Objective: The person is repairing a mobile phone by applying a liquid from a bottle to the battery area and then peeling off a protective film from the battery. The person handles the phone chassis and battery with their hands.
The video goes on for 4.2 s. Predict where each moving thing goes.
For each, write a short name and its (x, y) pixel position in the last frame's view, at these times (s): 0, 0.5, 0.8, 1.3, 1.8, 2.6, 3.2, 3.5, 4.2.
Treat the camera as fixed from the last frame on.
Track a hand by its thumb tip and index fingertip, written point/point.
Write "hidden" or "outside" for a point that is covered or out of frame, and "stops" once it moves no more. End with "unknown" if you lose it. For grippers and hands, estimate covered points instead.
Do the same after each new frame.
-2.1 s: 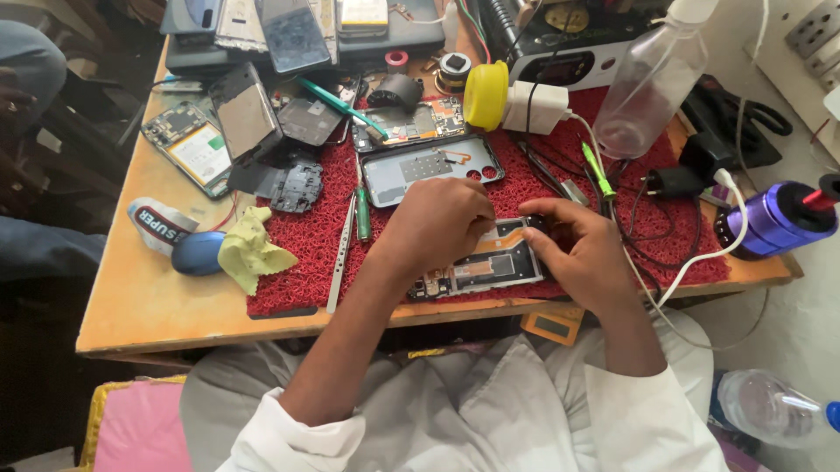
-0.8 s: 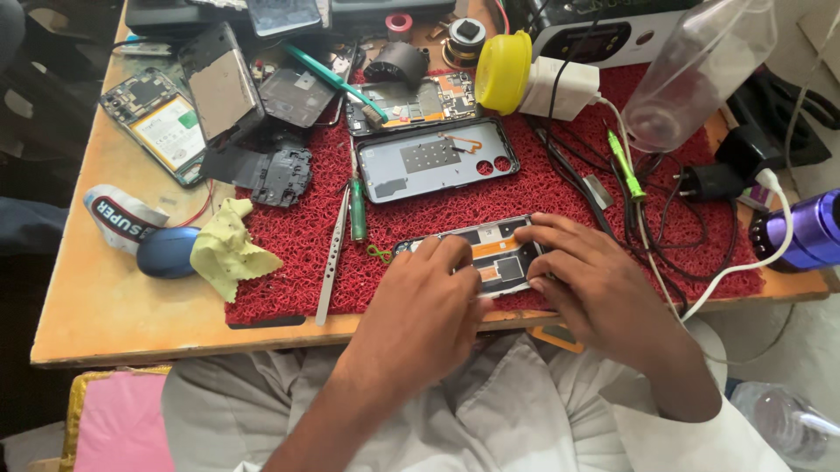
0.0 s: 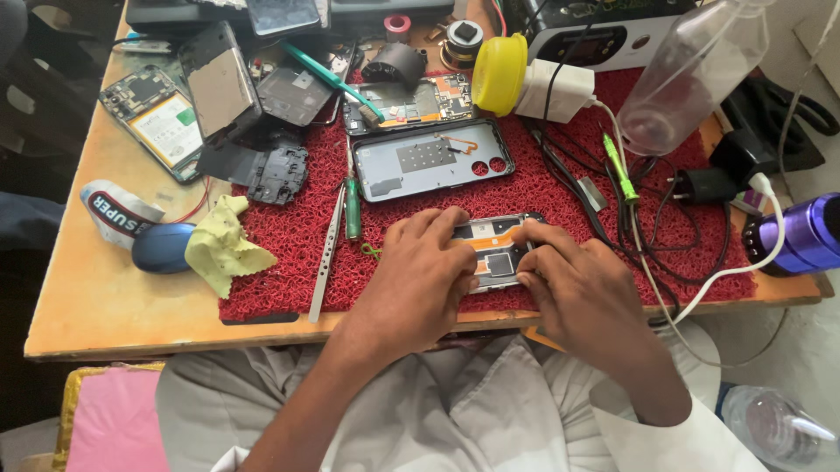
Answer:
left hand: (471, 284)/(466, 271) (469, 279)/(464, 260) (471, 277)/(463, 260) (475, 295)/(459, 278) (463, 311)/(465, 286) (490, 302)/(488, 283) (488, 290)/(482, 281) (487, 289)/(484, 278) (492, 288)/(487, 273)
right hand: (524, 274)/(535, 270) (519, 272)/(530, 268) (519, 271)/(529, 268) (528, 304)/(525, 269) (530, 304)/(534, 292) (522, 289)/(530, 282) (525, 287)/(531, 282) (523, 282)/(528, 276) (541, 307)/(539, 294)

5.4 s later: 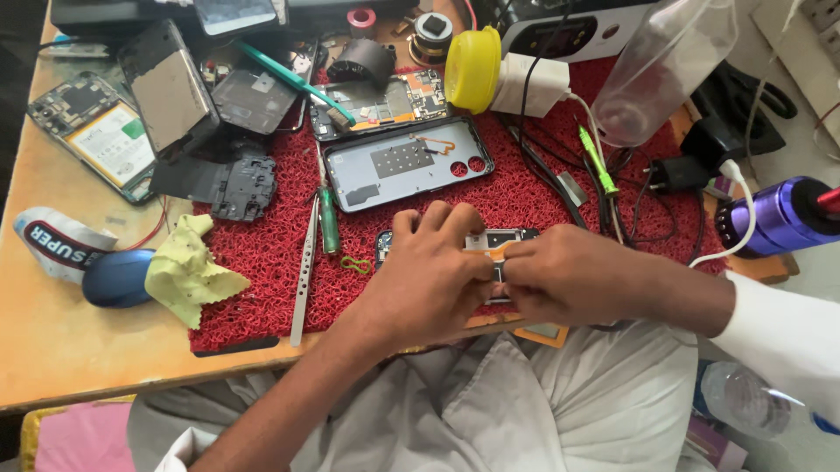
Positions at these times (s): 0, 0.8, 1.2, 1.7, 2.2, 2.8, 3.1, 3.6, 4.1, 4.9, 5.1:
opened phone chassis with orange flex cable: (459, 267) (464, 274) (459, 271) (459, 271) (458, 272) (461, 275) (462, 278) (452, 287) (442, 287) (449, 276) (452, 274)
left hand: (488, 296)/(483, 284) (465, 266)/(473, 247) (469, 261)/(467, 245) (469, 263)/(466, 247) (469, 270)/(469, 239) (478, 275)/(468, 255) (487, 286)/(473, 262) (461, 264)/(451, 228) (466, 350)/(431, 187) (476, 331)/(426, 205) (474, 332)/(431, 209)
right hand: (516, 297)/(518, 285) (495, 243)/(497, 234) (497, 243)/(494, 230) (499, 254)/(492, 230) (501, 255)/(494, 234) (504, 264)/(499, 247) (517, 272)/(519, 263) (492, 265)/(488, 230) (494, 262)/(487, 254) (509, 252)/(500, 247) (508, 249)/(496, 238)

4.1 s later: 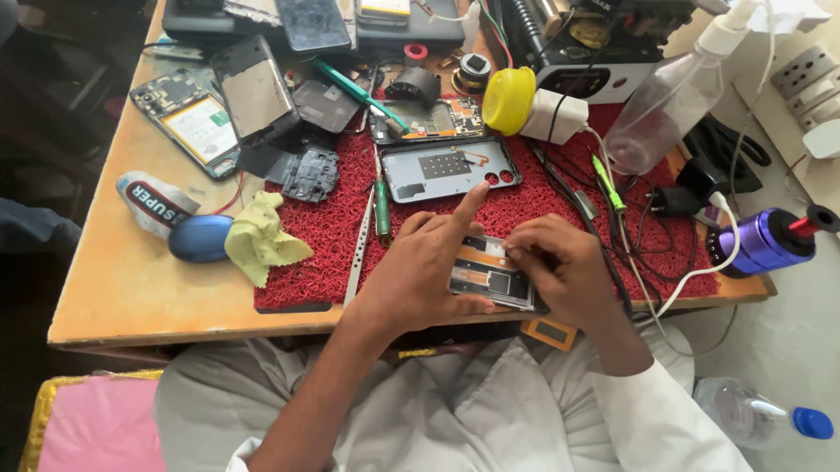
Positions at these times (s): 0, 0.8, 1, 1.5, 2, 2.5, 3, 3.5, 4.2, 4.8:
opened phone chassis with orange flex cable: (472, 269) (477, 261) (480, 260) (485, 260) (485, 258) (480, 261) (491, 258) (491, 256) (489, 258) (483, 258)
left hand: (492, 322)/(476, 178) (501, 306)/(465, 198) (499, 307)/(469, 201) (502, 302)/(473, 203) (503, 298)/(474, 209) (504, 306)/(481, 223) (511, 308)/(480, 201) (512, 301)/(481, 209) (510, 302)/(481, 212) (532, 259)/(513, 226)
right hand: (515, 253)/(510, 245) (528, 244)/(521, 240) (527, 242)/(518, 233) (538, 269)/(537, 241) (531, 262)/(528, 243) (539, 248)/(543, 215) (545, 253)/(555, 243) (542, 247)/(552, 242) (527, 252)/(539, 245) (553, 235)/(540, 214)

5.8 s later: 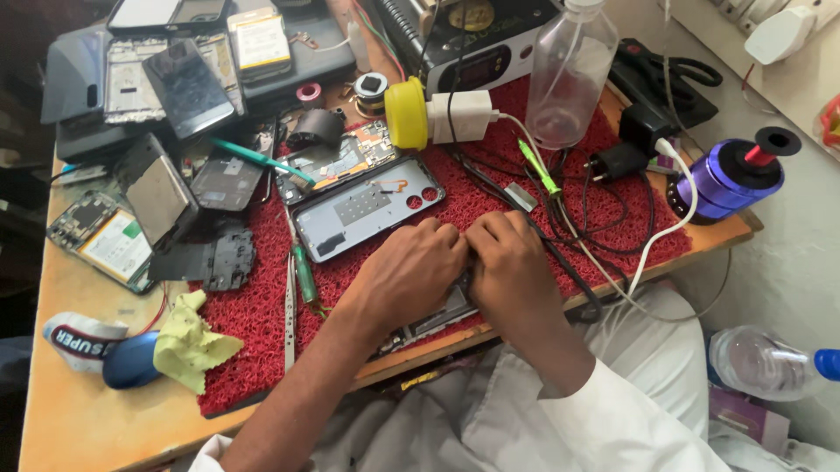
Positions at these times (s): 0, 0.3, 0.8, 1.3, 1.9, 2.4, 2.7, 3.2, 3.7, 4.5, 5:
opened phone chassis with orange flex cable: (433, 302) (418, 293) (413, 303) (423, 296) (427, 303) (422, 307) (422, 306) (416, 306) (410, 303) (406, 306) (410, 293)
left hand: (444, 273)/(447, 260) (455, 261)/(444, 262) (423, 253)/(431, 244) (464, 267)/(422, 253) (435, 257)/(429, 255) (436, 264)/(430, 261) (446, 243)/(426, 247) (435, 380)/(348, 278) (407, 356)/(326, 268) (410, 353)/(330, 270) (412, 350)/(328, 275)
right hand: (478, 251)/(470, 236) (473, 253)/(466, 242) (449, 279)/(458, 247) (488, 262)/(471, 234) (452, 174)/(427, 186) (463, 171)/(424, 198) (493, 160)/(436, 187) (432, 268)/(419, 241) (409, 303)/(389, 280) (423, 285)/(429, 274) (408, 296)/(415, 275)

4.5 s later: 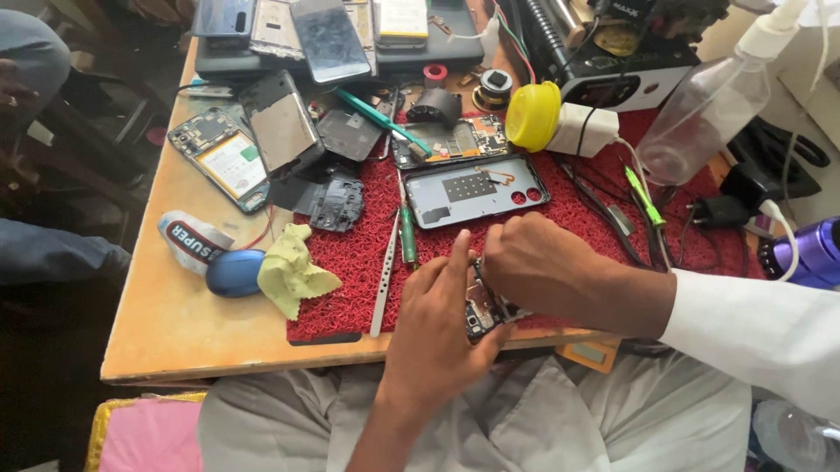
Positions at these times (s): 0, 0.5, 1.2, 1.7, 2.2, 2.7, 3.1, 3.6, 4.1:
left hand: (506, 329)/(457, 232) (511, 327)/(447, 237) (513, 325)/(456, 243) (513, 324)/(454, 241) (505, 326)/(453, 243) (504, 325)/(450, 242) (526, 316)/(463, 233) (477, 283)/(488, 267) (477, 280)/(493, 269)
right hand: (515, 273)/(524, 263) (500, 279)/(511, 261) (499, 259)/(514, 260) (501, 265)/(529, 251) (494, 259)/(510, 259) (486, 251)/(502, 264) (535, 239)/(523, 227) stops

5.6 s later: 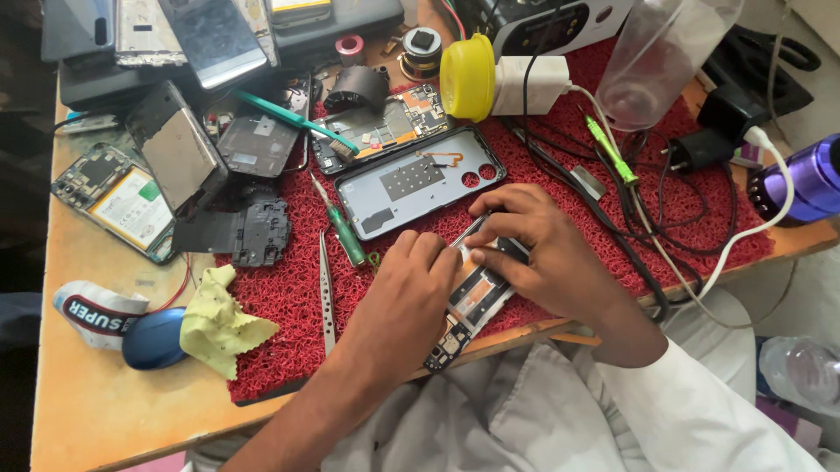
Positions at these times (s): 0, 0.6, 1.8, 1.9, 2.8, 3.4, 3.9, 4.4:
opened phone chassis with orange flex cable: (475, 288) (470, 292) (476, 294) (475, 294) (455, 265) (459, 284) (472, 300) (466, 305)
left hand: (439, 295)/(452, 269) (440, 308)/(456, 266) (451, 312)/(456, 275) (451, 312)/(455, 276) (428, 285)/(432, 261) (445, 277)/(444, 256) (471, 322)/(445, 265) (496, 349)/(444, 274)
right hand: (475, 260)/(474, 245) (496, 266)/(479, 249) (455, 295)/(469, 255) (457, 295)/(469, 258) (479, 297)/(493, 283) (478, 259)/(440, 228) (442, 298)/(437, 250) (438, 306)/(446, 266)

